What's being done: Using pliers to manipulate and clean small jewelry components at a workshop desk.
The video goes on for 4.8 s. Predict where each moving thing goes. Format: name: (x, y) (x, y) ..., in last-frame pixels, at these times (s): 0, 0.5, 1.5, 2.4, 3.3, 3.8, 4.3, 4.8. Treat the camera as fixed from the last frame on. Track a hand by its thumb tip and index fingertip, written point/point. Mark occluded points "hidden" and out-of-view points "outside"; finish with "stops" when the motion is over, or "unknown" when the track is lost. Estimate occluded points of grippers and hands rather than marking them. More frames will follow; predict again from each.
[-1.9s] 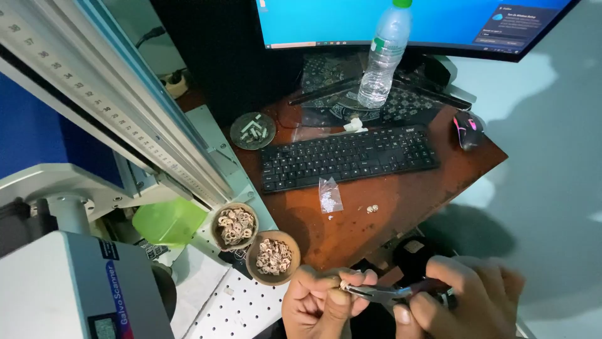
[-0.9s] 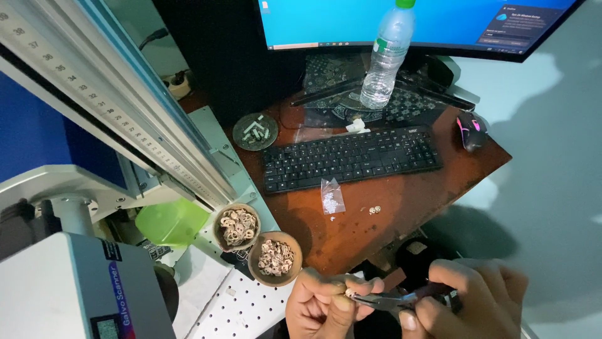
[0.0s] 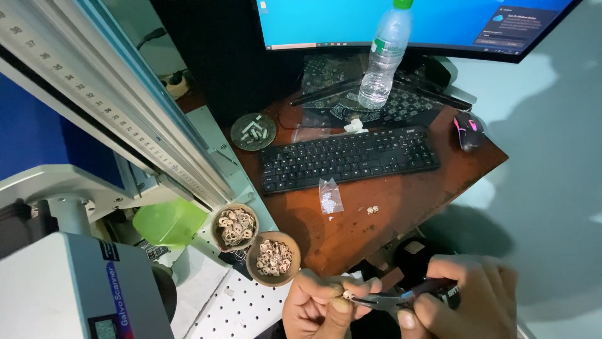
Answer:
needle-nose pliers with dark red handles: (403, 300) (406, 275) (370, 277) (419, 290) (425, 301) (424, 298) (427, 301) (428, 303)
small rose-gold jewelry piece: (347, 295) (321, 280) (334, 280) (380, 297) (379, 304) (377, 300) (379, 304) (380, 305)
left hand: (347, 295)/(337, 295) (315, 282)/(316, 280) (328, 282)/(328, 284) (370, 297)/(367, 286) (369, 308)/(369, 295) stops
right hand: (408, 297)/(418, 314) (415, 272)/(419, 266) (342, 279)/(343, 283) (392, 286)/(386, 290) (389, 296)/(386, 305) (387, 290)/(384, 304) (390, 292)/(387, 310) (391, 294)/(386, 308)

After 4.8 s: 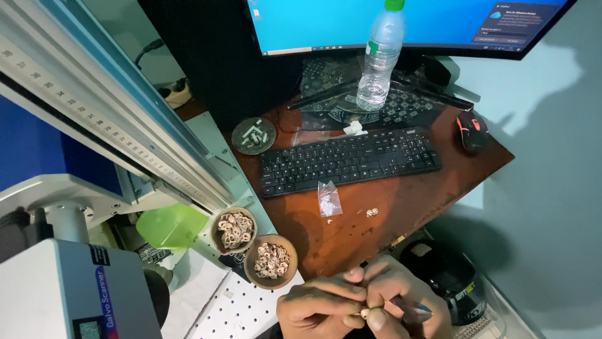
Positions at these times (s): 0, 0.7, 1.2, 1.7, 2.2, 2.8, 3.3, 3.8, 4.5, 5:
needle-nose pliers with dark red handles: (412, 312) (410, 311) (403, 308) (400, 303) (409, 302) (409, 273) (414, 265) (380, 260) (371, 255) (375, 264)
small rose-gold jewelry piece: (365, 313) (363, 311) (360, 308) (355, 307) (359, 305) (374, 274) (370, 267) (346, 241) (343, 240) (337, 241)
left hand: (354, 313)/(356, 305) (354, 313)/(357, 303) (358, 308)/(355, 302) (368, 291)/(356, 299) (357, 307)/(357, 300) (366, 272)/(368, 268) (367, 272)/(366, 262) (339, 246)/(346, 237) (337, 245)/(347, 236) (331, 246)/(339, 234)
right hand: (374, 302)/(371, 316) (372, 300)/(369, 308) (365, 298)/(366, 313) (364, 296)/(362, 311) (370, 299)/(363, 309) (377, 275)/(379, 278) (382, 266)/(378, 263) (378, 274)/(384, 260) (365, 267)/(370, 255) (371, 278)/(375, 264)

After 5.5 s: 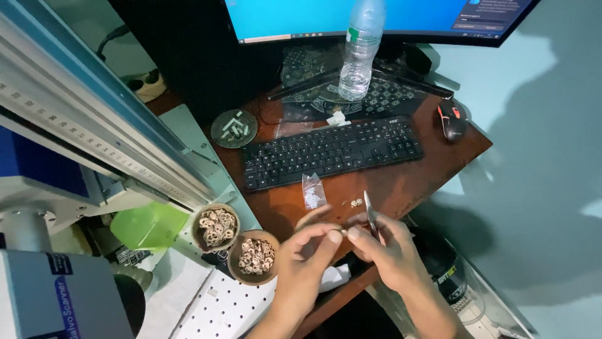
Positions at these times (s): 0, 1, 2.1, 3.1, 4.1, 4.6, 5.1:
needle-nose pliers with dark red handles: (374, 224) (394, 178) (384, 183) (385, 183) (325, 212) (327, 214) (351, 223)
small rose-gold jewelry piece: (343, 232) (364, 203) stops
left hand: (336, 234)/(343, 231) (274, 239)/(279, 222) (215, 280)/(221, 258) (258, 258)/(267, 250) (288, 226)/(297, 215) (279, 230)/(283, 224) (307, 230)/(316, 218)
right hand: (351, 229)/(346, 232) (391, 180)/(395, 182) (378, 181)/(389, 187) (376, 180)/(386, 186) (315, 215)/(324, 216) (325, 222)/(322, 218) (321, 229)/(318, 234)

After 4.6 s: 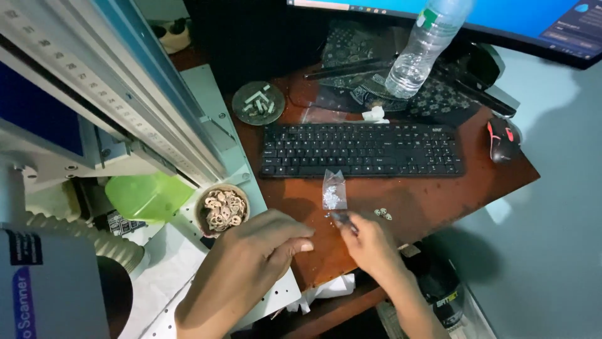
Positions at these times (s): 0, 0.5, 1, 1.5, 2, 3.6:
needle-nose pliers with dark red handles: (347, 222) (385, 248) (410, 268) (409, 265) (352, 233) (448, 281)
small rose-gold jewelry piece: hidden (349, 243) (366, 268) (372, 277) (310, 232) (357, 255)
left hand: (307, 245)/(312, 236) (342, 252)/(355, 238) (365, 286)/(380, 264) (370, 292)/(374, 288) (305, 240)/(305, 243) (355, 263)/(352, 262)
right hand: (344, 231)/(340, 225) (349, 246)/(343, 250) (369, 269)/(369, 272) (374, 274)/(377, 274) (339, 235)/(347, 241) (387, 270)/(399, 262)

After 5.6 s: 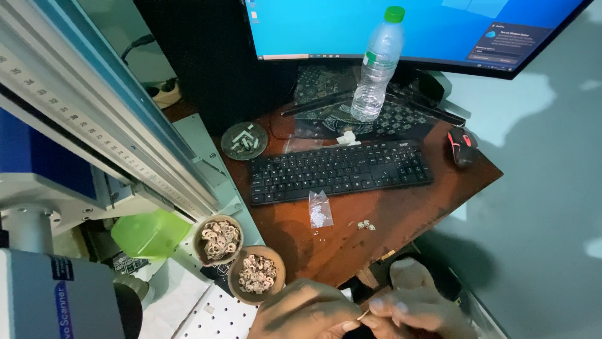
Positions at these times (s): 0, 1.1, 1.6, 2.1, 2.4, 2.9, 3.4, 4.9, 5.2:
needle-nose pliers with dark red handles: hidden (424, 289) (405, 287) (403, 280) (415, 264) (413, 269) (410, 282) (395, 296) (436, 314)
small rose-gold jewelry piece: (363, 314) (377, 294) (367, 298) (365, 294) (369, 283) (374, 289) (372, 308) (349, 297) (350, 294)
left hand: (359, 311)/(366, 319) (290, 297)/(300, 289) (267, 247)/(272, 247) (278, 298)/(283, 292) (348, 303)/(350, 295) (375, 292)/(382, 276) (375, 310)/(379, 295) (349, 309)/(354, 285) (348, 307)/(349, 278)
right hand: (366, 315)/(387, 303) (383, 291)/(388, 255) (366, 293)/(375, 262) (355, 278)/(367, 282) (370, 282)/(370, 240) (380, 286)/(365, 246) (382, 295)/(362, 261) (394, 283)/(370, 270) (441, 304)/(419, 310)

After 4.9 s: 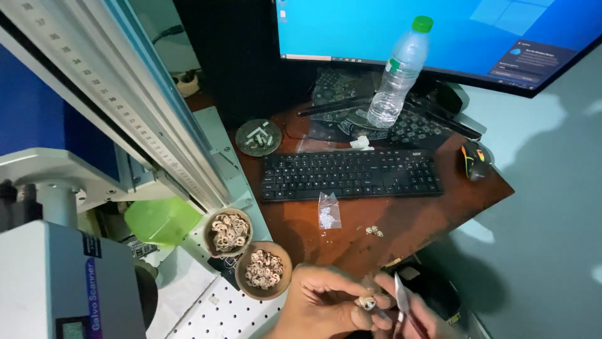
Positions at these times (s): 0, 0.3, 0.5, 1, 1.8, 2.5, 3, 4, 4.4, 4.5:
needle-nose pliers with dark red handles: (403, 306) (444, 328) outside (440, 331) (440, 326) (441, 335) (439, 332) (437, 333) (433, 329) (434, 311)
small rose-gold jewelry piece: (367, 302) (367, 299) (380, 320) (388, 326) (387, 326) (388, 336) (387, 334) (386, 333) (385, 329) (379, 316)
left hand: (368, 314)/(373, 291) (365, 312)/(366, 284) (376, 322)/(377, 306) (383, 331)/(381, 311) (382, 336)/(383, 311) outside/(384, 322) outside/(387, 319) outside/(381, 322) outside/(378, 319) (376, 329)/(364, 307)
right hand: (402, 294)/(378, 278) (450, 319)/(427, 323) (449, 318)/(434, 322) (427, 327)/outside (434, 328)/outside (424, 329)/outside (461, 315)/(455, 315) (427, 325)/outside (430, 325)/outside (439, 312)/(471, 331)

